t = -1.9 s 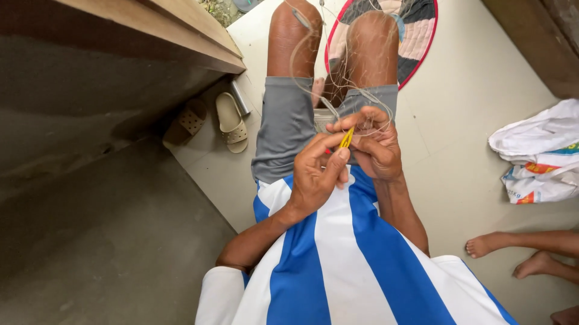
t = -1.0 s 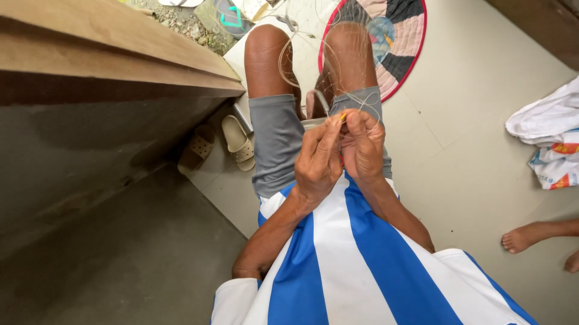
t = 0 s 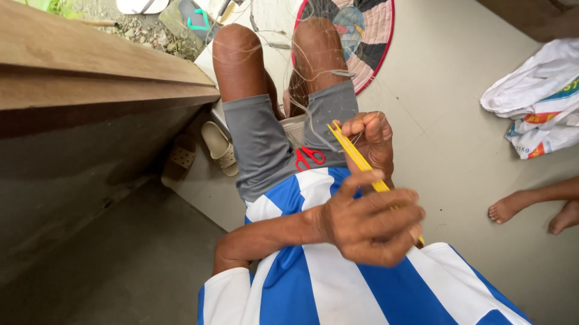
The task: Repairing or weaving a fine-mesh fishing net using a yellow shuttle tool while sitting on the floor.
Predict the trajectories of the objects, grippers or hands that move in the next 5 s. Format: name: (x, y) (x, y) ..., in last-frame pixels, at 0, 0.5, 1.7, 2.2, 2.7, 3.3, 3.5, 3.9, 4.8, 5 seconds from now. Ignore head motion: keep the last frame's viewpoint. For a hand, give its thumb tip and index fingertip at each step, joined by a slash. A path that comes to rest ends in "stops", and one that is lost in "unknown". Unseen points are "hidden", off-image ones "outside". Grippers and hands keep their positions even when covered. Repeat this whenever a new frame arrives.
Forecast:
yellow netting shuttle: (371, 176) (414, 259) (473, 200) hidden hidden (288, 119) (292, 111) (322, 128) (320, 150) (310, 148)
fine-mesh fishing net with weighted line: (317, 90) (325, 81) (327, 83) (339, 83) (344, 72) (355, 82) (352, 82) (347, 83) (339, 84) (340, 80)
left hand: (418, 229)/(416, 239) (448, 283)/(489, 278) (543, 248)/(553, 259) unknown
right hand: (376, 125)/(368, 124) (376, 120)/(370, 122) (367, 129)/(362, 127) (370, 131)/(363, 132) (368, 133)/(363, 135) (377, 133)/(370, 138) (379, 135)/(371, 139) (367, 137)/(363, 141) (383, 123)/(375, 123) (388, 122)/(378, 124)

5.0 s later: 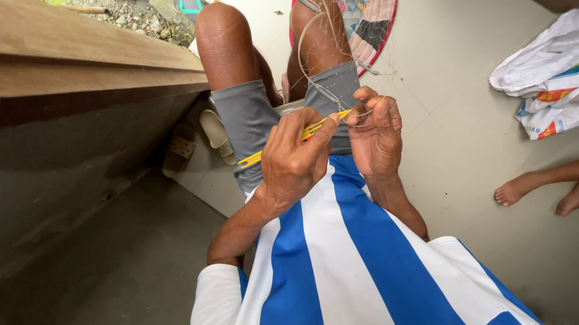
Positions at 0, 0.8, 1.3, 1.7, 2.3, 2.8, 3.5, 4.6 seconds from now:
yellow netting shuttle: (299, 137) (333, 143) (322, 153) (341, 185) (303, 206) (291, 180) (302, 151) (294, 137)
fine-mesh fishing net with weighted line: (330, 61) (330, 66) (331, 72) (329, 71) (326, 64) (332, 65) (335, 67) (322, 72)
left hand: (326, 126)/(337, 117) (342, 149)/(342, 123) (348, 173)/(347, 157) (371, 219)/(373, 234) (304, 243)/(291, 232) (301, 178)/(295, 168) (298, 124)/(309, 115) (291, 143)/(296, 120)
right hand: (383, 106)/(373, 108) (379, 124)/(371, 125) (377, 124)/(369, 131) (376, 118)/(371, 122) (372, 112)/(365, 115) (374, 106)/(367, 113) (381, 104)/(372, 109) (363, 101)/(356, 105)

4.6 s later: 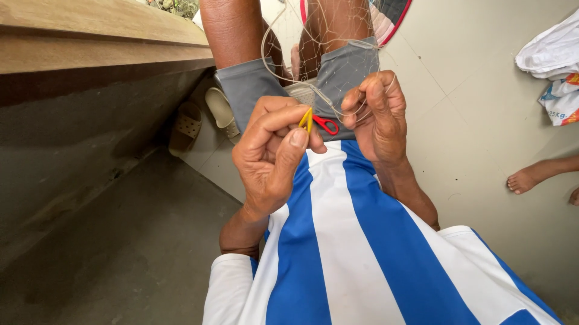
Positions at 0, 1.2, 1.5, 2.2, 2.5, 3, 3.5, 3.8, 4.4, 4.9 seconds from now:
yellow netting shuttle: (306, 124) (290, 149) (302, 107) (266, 135) (334, 136) (322, 163) (320, 150) (314, 148) (312, 136) (291, 129)
fine-mesh fishing net with weighted line: (335, 52) (338, 56) (336, 53) (335, 52) (328, 47) (321, 44) (330, 35) (327, 34) (310, 36) (290, 45)
left hand: (302, 131)/(309, 105) (319, 139)/(325, 132) (298, 111)/(303, 97) (306, 131)/(315, 124) (333, 136)/(336, 123) (332, 120)/(326, 86) (333, 100)/(335, 75) (338, 101)/(340, 75) (303, 98)/(294, 76) (274, 101)/(256, 81)
right hand: (378, 86)/(370, 90) (374, 81)/(367, 86) (372, 81)/(360, 81) (366, 83)/(362, 90) (362, 77)/(356, 85) (352, 77)/(350, 87) (359, 71)/(357, 79) (359, 71)/(353, 79) (334, 78)/(331, 88) (312, 93)/(309, 98)

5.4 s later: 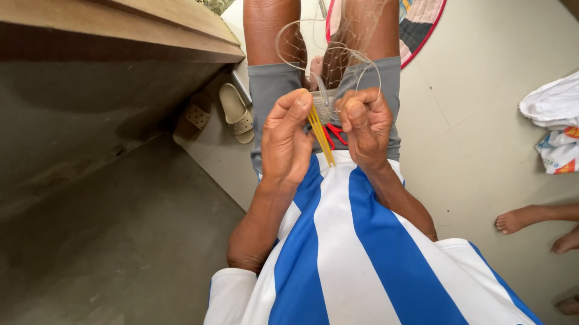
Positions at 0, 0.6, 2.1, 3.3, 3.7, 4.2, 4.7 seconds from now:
yellow netting shuttle: (319, 133) (321, 146) (336, 162) (319, 169) (360, 73) (366, 58) (379, 45)
fine-mesh fishing net with weighted line: (344, 56) (359, 54) (377, 57) (388, 58) (408, 60) (424, 54) (426, 58)
left hand: (304, 99)/(305, 92) (298, 207)/(300, 203) (395, 163)/(395, 162) (373, 166)/(398, 126) (412, 98)/(431, 103) (422, 90)/(433, 103) (413, 100)/(427, 108)
right hand: (351, 105)/(350, 109) (380, 96)/(379, 102) (419, 103)/(410, 107) (421, 108)/(417, 110) (434, 112)/(432, 114) (440, 121)/(436, 123) (439, 125)/(436, 127)

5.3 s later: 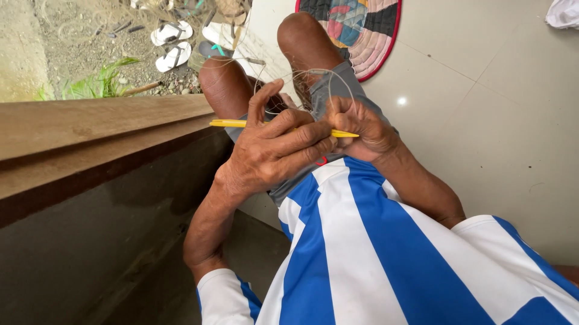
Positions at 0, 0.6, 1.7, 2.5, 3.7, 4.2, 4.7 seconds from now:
yellow netting shuttle: (283, 128) (334, 121) (389, 207) (456, 217) (527, 206) (273, 120) (246, 124)
fine-mesh fishing net with weighted line: (308, 79) (302, 72) (286, 80) (286, 79) (295, 66) (308, 74) (312, 82)
left hand: (327, 139)/(332, 141) (349, 146)/(368, 157) (464, 239)/(478, 244) (520, 244)/(534, 249) (561, 223)/outside (328, 116)/(346, 114) (288, 110)/(305, 105)
right hand: (341, 123)/(343, 122) (344, 112)/(348, 115) (349, 116)/(345, 117) (333, 130)/(329, 121) (365, 108)/(361, 101) (359, 121)/(359, 121) (343, 135)/(343, 137)

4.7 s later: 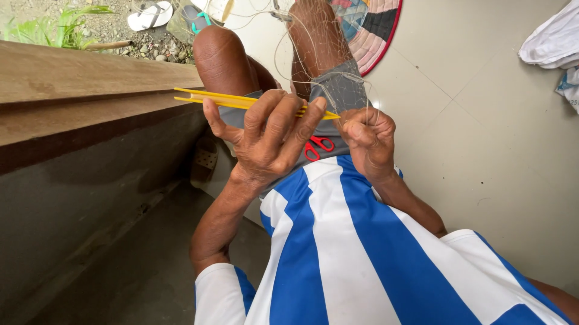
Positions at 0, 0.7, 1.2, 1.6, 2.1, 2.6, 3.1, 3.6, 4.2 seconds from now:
yellow netting shuttle: (255, 104) (251, 109) (276, 101) (308, 137) (303, 124) (303, 197) (305, 185) (311, 192) (334, 165)
fine-mesh fishing net with weighted line: (330, 70) (316, 78) (316, 74) (313, 76) (308, 76) (321, 69) (312, 70) (323, 73) (323, 41)
left hand: (301, 95)/(323, 94) (292, 99)/(312, 100) (314, 110)/(335, 111) (343, 143)/(347, 136) (347, 145)/(345, 148) (319, 221)/(324, 201) (344, 165)/(351, 155) (342, 178)/(351, 173) (379, 161)/(371, 131)
right hand: (352, 132)/(351, 134) (339, 137)/(339, 138) (343, 131)/(340, 135) (346, 137)/(346, 139) (340, 131)/(340, 139) (356, 119)/(350, 126) (364, 108)/(347, 129) (365, 113)/(365, 125) (371, 76)/(372, 82)

